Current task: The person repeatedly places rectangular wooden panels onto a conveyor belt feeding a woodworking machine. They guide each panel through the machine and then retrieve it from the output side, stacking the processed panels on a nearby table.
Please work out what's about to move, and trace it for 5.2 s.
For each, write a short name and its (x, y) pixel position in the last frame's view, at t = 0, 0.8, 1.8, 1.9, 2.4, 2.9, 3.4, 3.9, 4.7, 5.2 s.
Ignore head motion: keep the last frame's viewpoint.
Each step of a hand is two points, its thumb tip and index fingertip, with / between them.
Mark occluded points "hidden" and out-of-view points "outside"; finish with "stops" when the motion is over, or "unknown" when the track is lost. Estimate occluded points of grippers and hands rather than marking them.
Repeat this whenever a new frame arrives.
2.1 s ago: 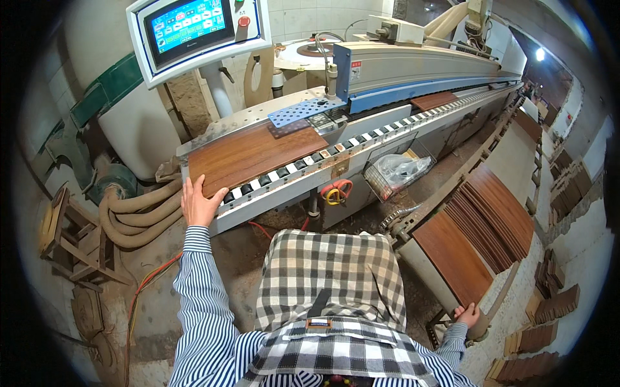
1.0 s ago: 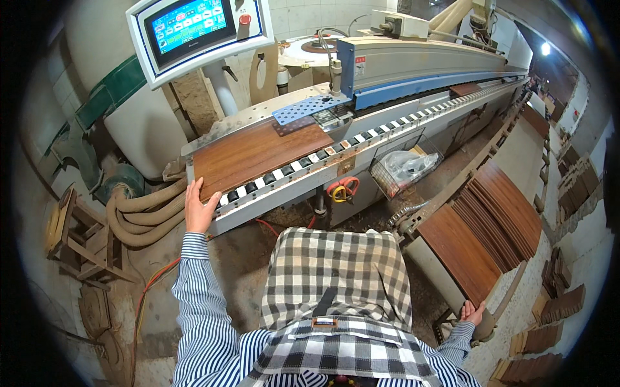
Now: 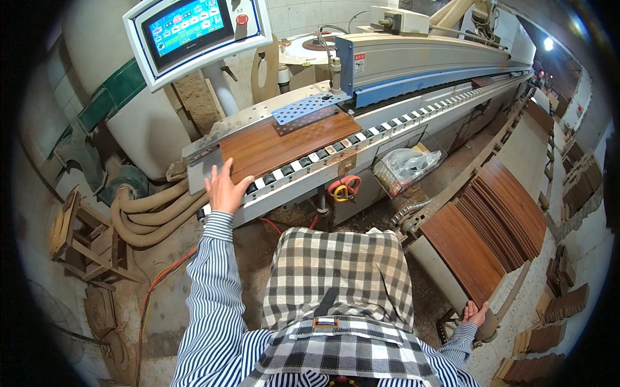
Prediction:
brown wooden panel: (289, 141) (399, 104) (399, 104) (399, 104) (399, 104) (399, 104) (399, 104) (399, 104) hidden hidden
brown wooden panel: (464, 250) (462, 247) (251, 161) (255, 157) (255, 158) (256, 155) (257, 153) (255, 158) (272, 148) (313, 132)
left hand: (250, 179)/(229, 161) (258, 180)/(250, 161) (224, 198)/(206, 186) (225, 194)/(206, 181) (226, 191)/(206, 179) unknown
right hand: (488, 300)/(482, 302) (482, 303)/(478, 300) (438, 204)/(408, 214) (490, 292)/(453, 295) outside outside outside outside (439, 342)/(435, 314) (474, 287)/(465, 296)

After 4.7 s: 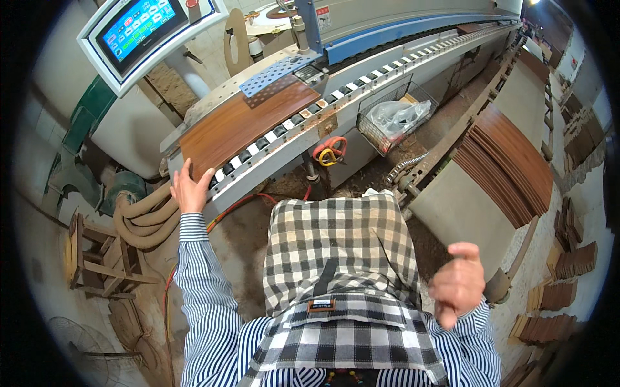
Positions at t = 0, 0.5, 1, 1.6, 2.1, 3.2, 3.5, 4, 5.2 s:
brown wooden panel: (247, 121) (289, 97) (343, 76) (343, 76) (343, 76) hidden hidden hidden hidden
large stack of wooden panels: (507, 164) (507, 164) (507, 164) (500, 170) (504, 164) (495, 191) (478, 203) stops
small stack of wooden panels: hidden hidden hidden hidden hidden (492, 188) (492, 200) (475, 240) (359, 232)
left hand: (211, 170)/(187, 160) (250, 135)/(228, 123) (387, 169)/(390, 154) (446, 175)/(443, 156) (440, 179)/(445, 159) (458, 145)/(446, 149) (461, 191)/(440, 180) (434, 233)/(416, 215) (278, 192)/(272, 185)
right hand: (441, 325)/(436, 290) (481, 248)/(472, 257) (531, 239)/(524, 238) (538, 221)/(531, 220) (541, 225)/(534, 222) (546, 239)/(538, 232) (543, 235)/(536, 231) (534, 267)/(527, 262) (446, 232)/(436, 226)

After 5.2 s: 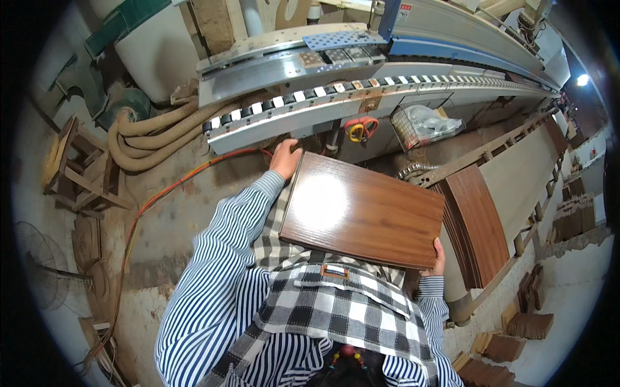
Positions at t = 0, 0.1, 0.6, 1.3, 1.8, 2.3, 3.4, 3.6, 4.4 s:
small stack of wooden panels: (362, 213) (359, 211) (350, 207) (343, 210) stops
brown wooden panel: (362, 210) (358, 208) (352, 202) (336, 126) (277, 14) outside (390, 43) (530, 55) (530, 55)
brown wooden panel: hidden hidden hidden (336, 196) (336, 196) (349, 202) (351, 201) (356, 201) (314, 98)
left hand: (296, 150)/(291, 142) (281, 157)/(279, 149) (281, 219)/(264, 194) (266, 168)/(247, 135) (243, 111)/(229, 94) (240, 110)/(222, 95) (297, 92)/(290, 71) (289, 87)/(284, 69) (246, 141)/(235, 114)
right hand: (438, 240)/(429, 232) (435, 236)/(428, 226) (424, 234)/(417, 227) (431, 153)/(423, 143) (405, 140)/(398, 129) (419, 227)/(420, 233) (421, 228)/(414, 222) (425, 231)/(417, 220) (400, 139)/(386, 130)

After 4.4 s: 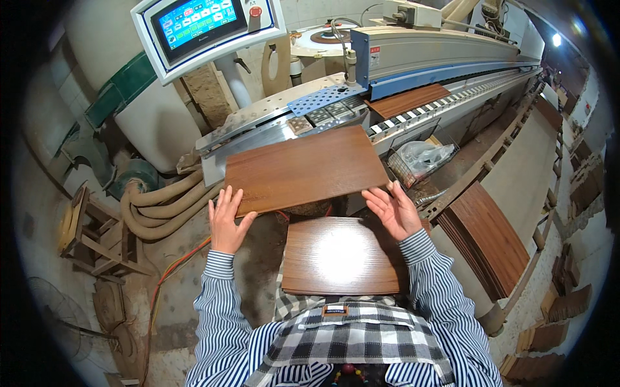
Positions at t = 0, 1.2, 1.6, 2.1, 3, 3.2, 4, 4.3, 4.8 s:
brown wooden panel: (305, 170) hidden (295, 139) (297, 139) (313, 132) (326, 128) (488, 81) stops
brown wooden panel: (344, 255) (361, 249) (358, 251) (358, 251) (358, 252) (357, 252) (366, 223) (335, 189) (287, 150)
right hand: (395, 185)/(381, 178) (437, 252)/(433, 254) (433, 256)/(426, 255) (430, 256)/(424, 255) (430, 258)/(424, 255) (429, 259)/(423, 256) (446, 252)/(438, 238) (415, 210)/(406, 197) (413, 226)/(412, 212)

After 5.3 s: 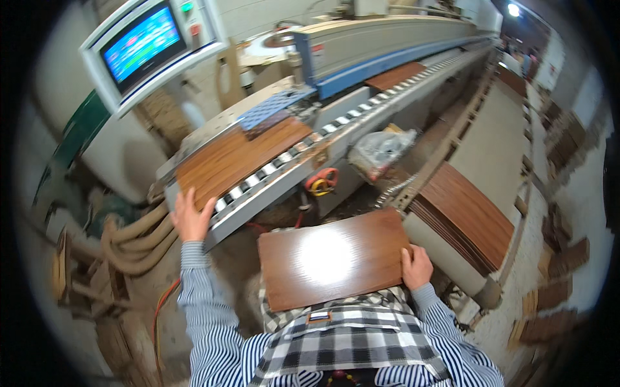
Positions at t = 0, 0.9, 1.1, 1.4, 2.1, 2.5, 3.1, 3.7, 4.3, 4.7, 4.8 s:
brown wooden panel: (240, 158) (261, 159) (241, 161) (236, 162) (225, 166) (252, 149) (435, 57) stops
brown wooden panel: (335, 259) (343, 257) (331, 259) (325, 262) (325, 262) (325, 262) (329, 258) (245, 206) (227, 164) (239, 160) (238, 163)
brown wooden panel: hidden hidden hidden hidden hidden hidden hidden (319, 267) (335, 258) stops
left hand: (211, 201)/(190, 190) (197, 208)/(183, 196) (200, 210)/(186, 198) unknown
right hand: (403, 251)/(410, 247) (398, 246)/(391, 244) (402, 248)/(395, 245) (404, 247)/(397, 245) (404, 247)/(397, 244) (405, 248)/(398, 247) (417, 248)/(407, 236) (360, 191)/(346, 186) (407, 253)/(414, 239) (401, 248)/(410, 248) (400, 248)/(410, 250)

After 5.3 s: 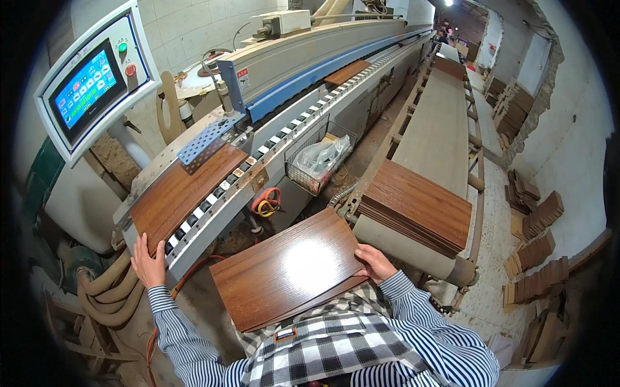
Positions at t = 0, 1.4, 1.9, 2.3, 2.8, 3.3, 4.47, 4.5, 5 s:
brown wooden panel: hidden (172, 197) (197, 178) (224, 155) (292, 89) stops
brown wooden panel: (290, 268) (289, 269) (289, 270) (289, 269) (269, 224) (207, 208) hidden hidden (190, 189)
brown wooden panel: hidden hidden hidden hidden (264, 292) (264, 292) (287, 270) stops
right hand: (357, 250)/(350, 247) (360, 252)/(352, 248) (361, 252)/(353, 251) (364, 252)/(354, 247) (363, 232)/(352, 225) (302, 203)/(289, 201) (365, 243)/(362, 245) (363, 246)/(359, 248) (362, 249)/(356, 251)

